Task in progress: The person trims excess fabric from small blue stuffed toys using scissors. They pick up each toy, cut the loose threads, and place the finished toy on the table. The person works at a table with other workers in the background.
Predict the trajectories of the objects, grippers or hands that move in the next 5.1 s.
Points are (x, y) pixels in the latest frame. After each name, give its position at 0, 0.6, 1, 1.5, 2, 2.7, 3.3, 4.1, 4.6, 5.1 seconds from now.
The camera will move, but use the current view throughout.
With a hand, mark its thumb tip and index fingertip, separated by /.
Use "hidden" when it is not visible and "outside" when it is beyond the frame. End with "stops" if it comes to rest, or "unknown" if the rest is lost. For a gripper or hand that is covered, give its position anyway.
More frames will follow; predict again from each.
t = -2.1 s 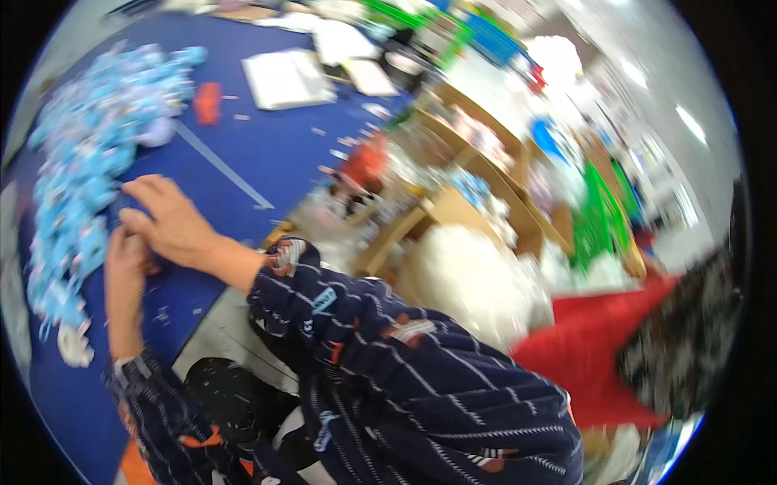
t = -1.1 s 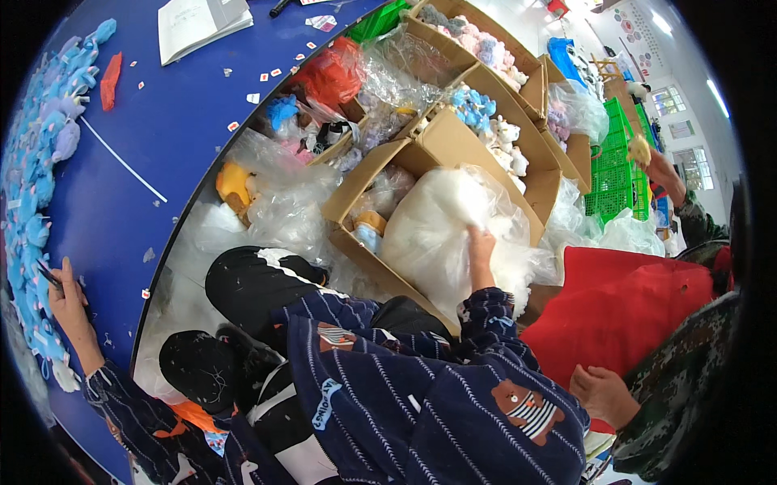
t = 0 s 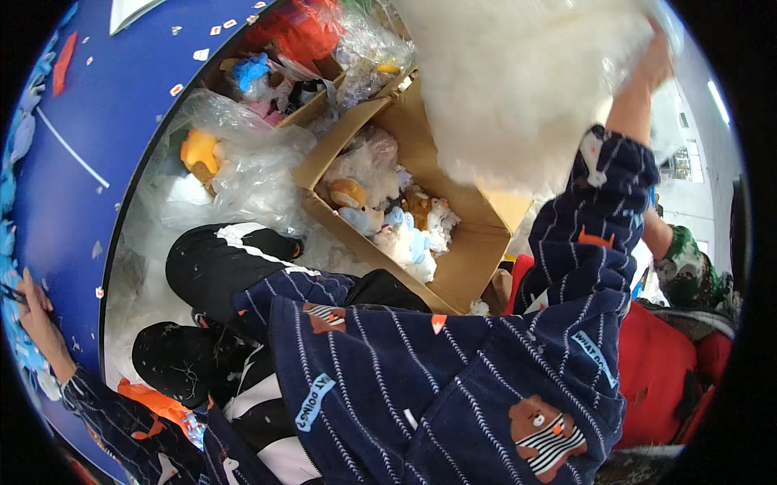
black thread snips: (12, 293) hidden hidden hidden hidden hidden hidden hidden (11, 272) (25, 208)
large clear bag of white stuffing: (528, 85) (476, 85) (469, 3) stops
light blue plush with red emblem: (401, 222) (401, 222) (401, 222) (411, 224) (421, 244) hidden hidden hidden hidden hidden
small clear bag of plush toys: (362, 170) (362, 170) (362, 170) (362, 170) (362, 170) (380, 171) (407, 203) (435, 237) (411, 204) (383, 179)
left hand: (28, 276)/(36, 287) (16, 296)/(26, 302) (15, 299)/(18, 304) unknown
right hand: (643, 29)/(637, 22) (551, 12)/(585, 19) (443, 174)/(439, 164) (394, 243)/(397, 221) (447, 270)/(446, 252) (370, 171)/(363, 153) (418, 228)/(420, 220) (442, 260)/(447, 254) (416, 217)/(422, 217) (365, 156)/(364, 140)

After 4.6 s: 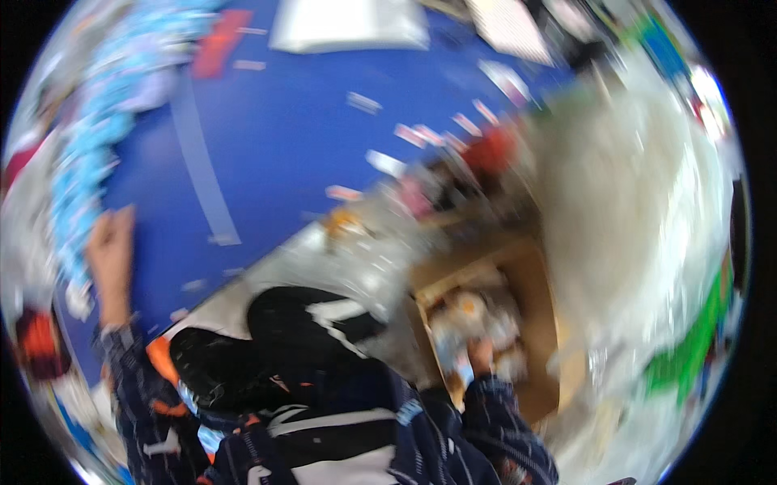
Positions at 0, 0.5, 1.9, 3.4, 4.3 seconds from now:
black thread snips: (81, 210) (117, 179) (120, 96) (98, 149) (76, 198)
small clear bag of plush toys: (471, 318) (458, 298) hidden hidden (461, 343)
small blue plush toy: hidden (81, 216) hidden (76, 194) hidden
left hand: (125, 215)/(126, 222) (125, 190)/(123, 197) (89, 193)/(73, 182) (84, 207)/(65, 180) unknown
right hand: (468, 336)/(473, 337) (454, 281)/(461, 265) (109, 111)/(107, 106) (89, 177)/(91, 172) (74, 206)/(76, 199)

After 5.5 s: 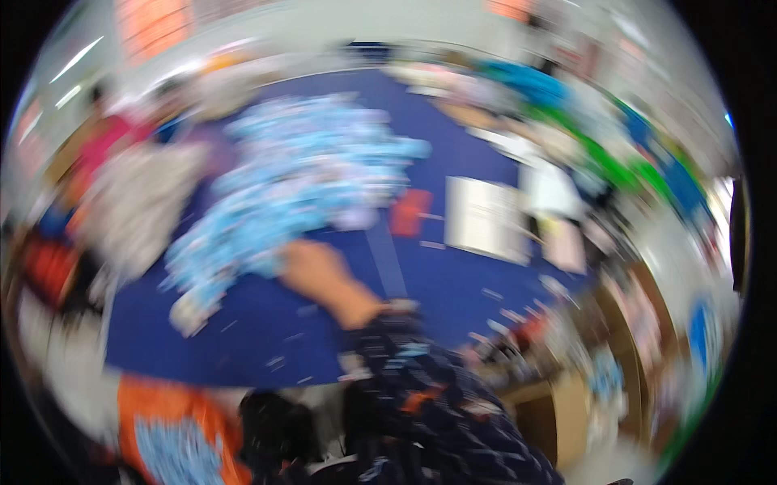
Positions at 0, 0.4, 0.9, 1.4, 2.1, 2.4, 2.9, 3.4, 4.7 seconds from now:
small white plush toy: (189, 313) (189, 313) (189, 313) (189, 313) (202, 302) (191, 308) (154, 323) (162, 325) (152, 324)
left hand: (19, 242)/(12, 232) (18, 248)/(16, 241) (15, 211)/(13, 224) (21, 211)/(21, 230) (206, 302)/(197, 286) (193, 314)/(187, 298) (156, 331)/(147, 313) (157, 321)/(158, 321) (296, 268)/(295, 243)
right hand: (284, 266)/(287, 262) (313, 253)/(317, 247) (314, 256)/(318, 249) (313, 256)/(312, 243) (308, 259)/(307, 247) (314, 256)/(314, 247) (318, 251)/(320, 242) (317, 248)/(318, 239) (307, 262)/(310, 248)

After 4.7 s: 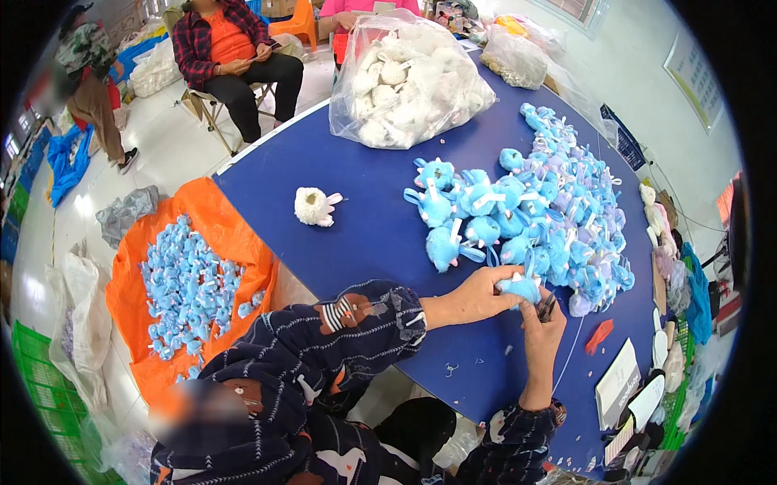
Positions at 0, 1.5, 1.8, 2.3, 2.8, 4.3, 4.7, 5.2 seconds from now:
black thread snips: (546, 308) (568, 307) (577, 311) (561, 323) (578, 304) (567, 321) (567, 313) (552, 312)
small blue plush toy: (521, 287) (513, 290) (536, 297) (543, 289) hidden hidden hidden hidden
small blue plush toy: (444, 247) (444, 247) (444, 247) (444, 247) (441, 242) (520, 284) (165, 282) hidden
small blue plush toy: (482, 230) (482, 230) (482, 230) (482, 230) (482, 230) (482, 230) (482, 230) (431, 214)
left hand: (520, 300)/(530, 275) (509, 292)/(519, 277) (530, 300)/(537, 285) (528, 284)/(533, 275) (450, 255)/(457, 227) (510, 281)/(522, 265) (406, 194)/(399, 166) (424, 203)/(413, 191)
right hand: (524, 299)/(530, 285) (547, 295)/(544, 291) (559, 293)/(552, 294) (585, 292)/(573, 295) (564, 290)/(547, 294) (551, 301)/(546, 296) (555, 296)/(545, 291) (534, 296)/(529, 294)

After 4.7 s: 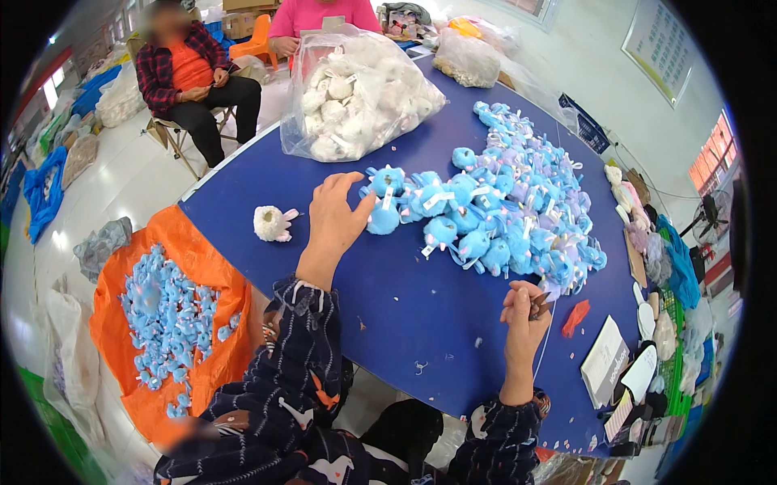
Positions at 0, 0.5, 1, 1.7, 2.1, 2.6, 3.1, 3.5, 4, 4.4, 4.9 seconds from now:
black thread snips: (538, 306) (523, 305) (476, 304) (499, 314) (523, 295) (499, 310) (531, 304) (469, 306) (501, 301) (499, 316) (495, 310)
small blue plush toy: hidden hidden (416, 205) (460, 282) (474, 278) (465, 290) (184, 213) hidden hidden hidden hidden
small blue plush toy: (384, 218) (392, 219) (431, 253) (431, 253) (431, 253) (431, 253) (431, 253) (446, 281) (476, 281) (479, 288) (471, 279)
left hand: (369, 202)/(361, 176) (388, 210)/(378, 199) (410, 220)/(405, 201) (457, 252)/(472, 276) (470, 282)/(474, 261) (470, 296)/(476, 278) (363, 208)/(401, 181) (441, 278)/(439, 262) (462, 290)/(466, 268) (465, 301)/(464, 278) (461, 287)/(469, 262)
right hand: (524, 290)/(514, 286) (502, 292)/(497, 290) (458, 305)/(474, 276) (473, 302)/(485, 284) (499, 289)/(492, 288) (474, 302)/(483, 286) (505, 291)/(505, 278) (454, 303)/(463, 288) (471, 299)/(487, 279) (469, 308)/(486, 290) (466, 307)/(484, 280)

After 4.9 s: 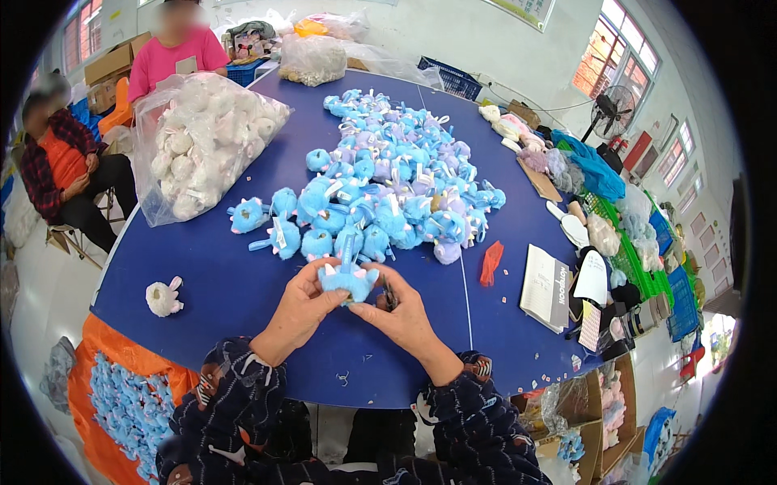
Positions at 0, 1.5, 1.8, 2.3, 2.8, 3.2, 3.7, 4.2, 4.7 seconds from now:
black thread snips: (388, 297) (402, 285) (396, 290) (382, 307) (390, 291) (388, 295) (405, 286) (399, 292) (413, 276)
small blue plush toy: (284, 238) (284, 238) (286, 239) (352, 293) (362, 289) (355, 294) (365, 284) (359, 289) (94, 321)
left hand: (343, 291)/(343, 263) (270, 255)/(267, 242) (285, 247)/(278, 227) (348, 286)/(354, 279) (350, 286)/(354, 273) (345, 275)/(341, 285) (369, 299)/(369, 278) (367, 294)/(369, 274) (186, 264)/(213, 200)
right hand: (357, 306)/(365, 273) (371, 286)/(372, 280) (368, 290)/(368, 281) (359, 306)/(365, 266) (362, 292)/(369, 273) (359, 296)/(364, 280) (379, 285)/(384, 279) (375, 286)/(383, 289) (391, 274)/(385, 274)

